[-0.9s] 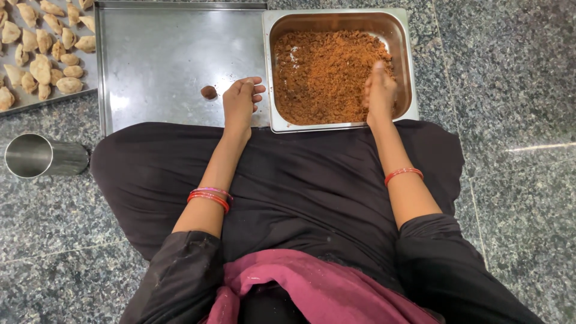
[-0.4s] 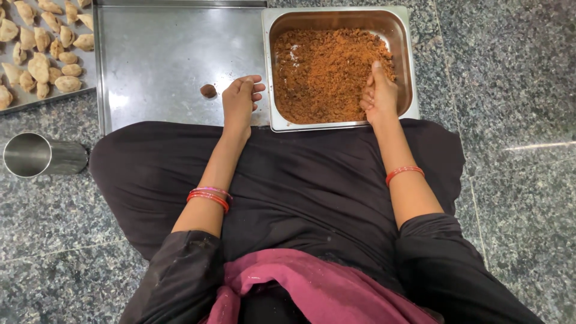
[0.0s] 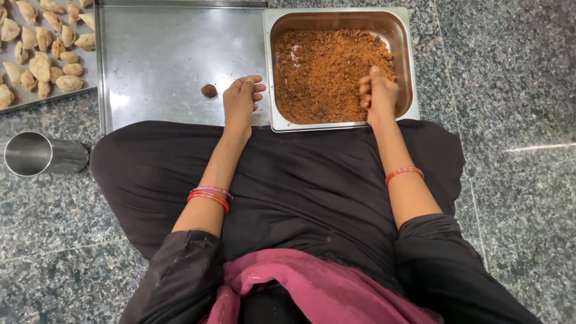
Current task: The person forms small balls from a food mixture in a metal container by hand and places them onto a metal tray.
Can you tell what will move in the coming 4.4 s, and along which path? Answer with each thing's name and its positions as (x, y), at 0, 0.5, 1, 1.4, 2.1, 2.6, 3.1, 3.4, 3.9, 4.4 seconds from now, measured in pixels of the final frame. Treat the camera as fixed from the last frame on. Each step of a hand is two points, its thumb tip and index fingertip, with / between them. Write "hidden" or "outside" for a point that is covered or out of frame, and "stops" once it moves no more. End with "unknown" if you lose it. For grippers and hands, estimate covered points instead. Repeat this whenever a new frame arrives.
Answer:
handful of brown food mixture: (371, 92) (373, 88) (370, 91) (374, 88) (375, 87) (373, 88) (358, 86) (364, 91) (372, 88) (372, 84)
right hand: (377, 66)/(369, 84) (381, 61)/(371, 86) (372, 67)/(367, 83) (374, 60)/(371, 85) (376, 61)/(371, 86) (370, 66)/(364, 88) (340, 80)/(349, 84) (358, 66)/(358, 87) (365, 68)/(362, 89) (362, 63)/(363, 88)

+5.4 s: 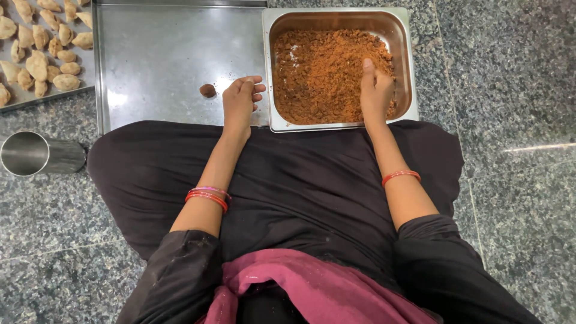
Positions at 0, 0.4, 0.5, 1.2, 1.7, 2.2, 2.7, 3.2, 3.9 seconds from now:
right hand: (367, 61)/(369, 86) (366, 64)/(363, 84) (367, 64)/(363, 83) (377, 60)/(372, 89) (369, 66)/(362, 87) (356, 71)/(355, 84) (369, 63)/(369, 86) (359, 68)/(361, 88) (349, 75)/(357, 92)

